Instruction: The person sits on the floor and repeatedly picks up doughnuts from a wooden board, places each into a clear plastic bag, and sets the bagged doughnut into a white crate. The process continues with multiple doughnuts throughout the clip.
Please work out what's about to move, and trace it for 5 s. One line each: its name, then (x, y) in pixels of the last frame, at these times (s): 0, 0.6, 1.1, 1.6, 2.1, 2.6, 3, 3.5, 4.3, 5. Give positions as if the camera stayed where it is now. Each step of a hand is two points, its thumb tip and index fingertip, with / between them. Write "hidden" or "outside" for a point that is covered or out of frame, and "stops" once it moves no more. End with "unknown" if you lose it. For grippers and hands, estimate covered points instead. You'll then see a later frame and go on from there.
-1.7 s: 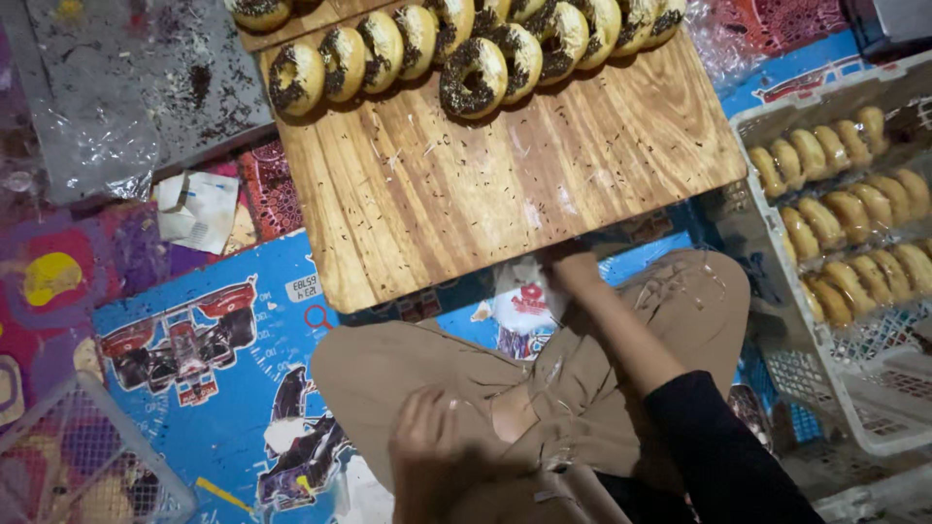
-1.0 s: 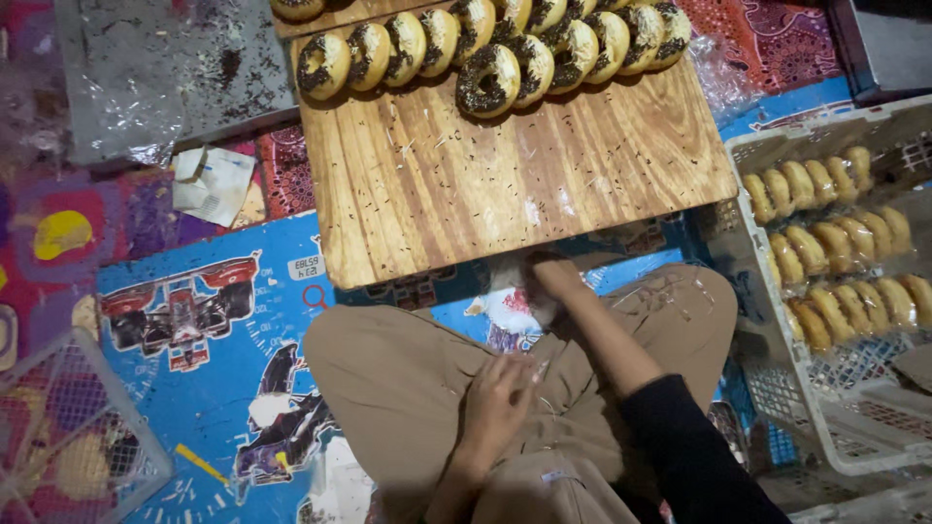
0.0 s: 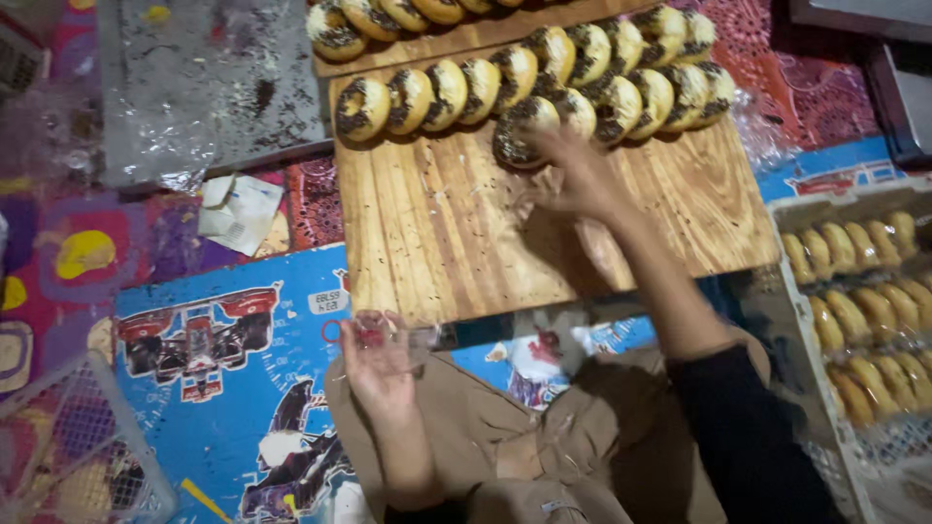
doughnut with chocolate and cheese topping: (524, 132) (535, 312) (587, 372) (575, 380) (523, 366) (562, 410) (622, 497) (576, 485) (505, 456) (402, 412)
clear plastic bag with red logo: (382, 339) (431, 292) (488, 316) (495, 342) (504, 354) (558, 388) (615, 487) (574, 481) (505, 461) (403, 415)
left hand: (347, 326)/(359, 320) (368, 309)/(409, 267) (449, 316)/(479, 293) (471, 341)/(474, 302) (481, 357)/(471, 307) (531, 367)/(502, 335) (580, 441)/(586, 440) (558, 480)/(543, 474) (467, 419)/(475, 417) (383, 436)/(378, 441)
right hand: (525, 218)/(514, 152) (531, 344)/(572, 248) (572, 396)/(662, 313) (574, 412)/(640, 328) (541, 406)/(573, 324) (590, 429)/(590, 425) (602, 455)/(595, 435) (603, 437)/(587, 412) (520, 413)/(499, 387) (484, 390)/(488, 402)

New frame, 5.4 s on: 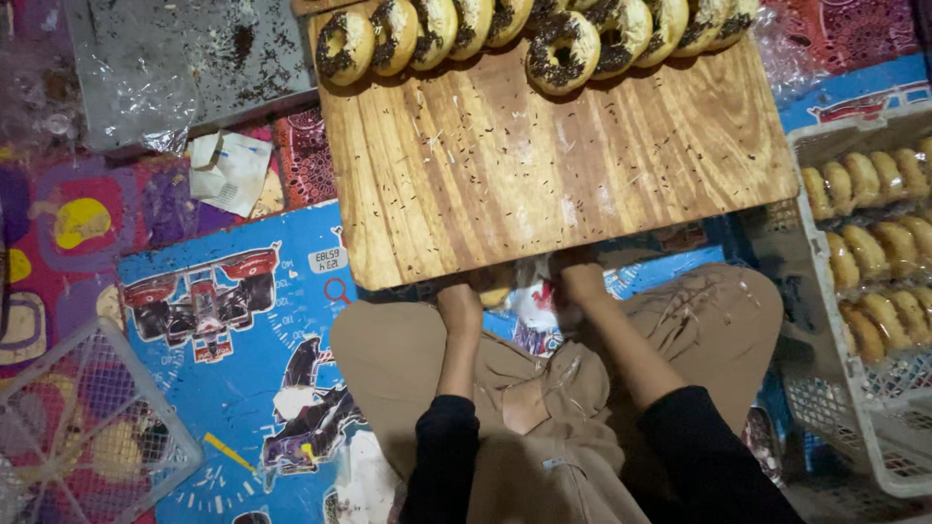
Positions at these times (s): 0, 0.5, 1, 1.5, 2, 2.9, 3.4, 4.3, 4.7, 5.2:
doughnut with chocolate and cheese topping: (564, 54) (564, 54) (564, 54) (564, 54) (564, 54) (564, 54) (561, 68) (503, 295) (529, 304) (596, 421)
clear plastic bag with red logo: (542, 295) (587, 288) (626, 329) (813, 282) (829, 290) (658, 303) (390, 315) (481, 365) (535, 395) outside
clear plastic bag with red logo: hidden (549, 303) (606, 330) (578, 310) (571, 300) (560, 313) (552, 323) stops
left hand: (475, 286)/(462, 278) (615, 335)/(626, 325) (612, 354)/(621, 319) (581, 310)/(574, 297) (585, 282)/(574, 285) (573, 264)/(591, 262) (349, 310)/(369, 289) (459, 310)/(472, 260) (503, 317)/(519, 283) (572, 410)/(594, 392)
right hand: (562, 281)/(565, 275) (609, 342)/(603, 326) (606, 353)/(598, 314) (717, 294)/(750, 240) (720, 298)/(733, 255) (612, 332)/(615, 273) (563, 133)/(556, 61) (512, 372)/(563, 269) (557, 398)/(553, 393) (592, 436)/(578, 414)

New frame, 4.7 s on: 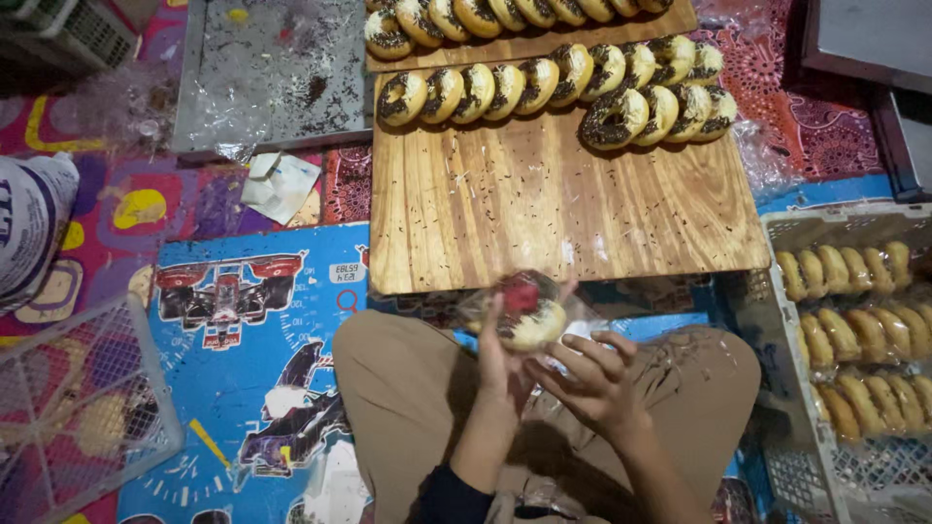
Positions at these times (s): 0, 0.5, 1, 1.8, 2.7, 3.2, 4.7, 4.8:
doughnut with chocolate and cheese topping: (526, 313) (569, 418) (557, 422) (479, 390) (448, 393) (444, 368) (479, 307) (479, 307)
clear plastic bag with red logo: (523, 307) (564, 411) (553, 416) (482, 387) (448, 395) (442, 370) (479, 307) (479, 307)
clear plastic bag with red logo: (543, 341) (543, 341) (543, 341) (543, 341) (543, 341) (544, 343) (548, 341) (560, 330)
left hand: (503, 304)/(520, 283) (550, 386)/(570, 374) (543, 395)/(534, 408) (457, 382)/(472, 381) (401, 364)/(409, 371) (417, 367)/(408, 369) (569, 360)/(571, 333) (568, 350)/(576, 331)
right hand: (538, 364)/(536, 350) (563, 388)/(553, 360) (559, 399)/(534, 368) (578, 353)/(583, 315) (478, 355)/(474, 358) (542, 346)/(553, 346) (579, 378)/(574, 361) (575, 377)/(570, 364)

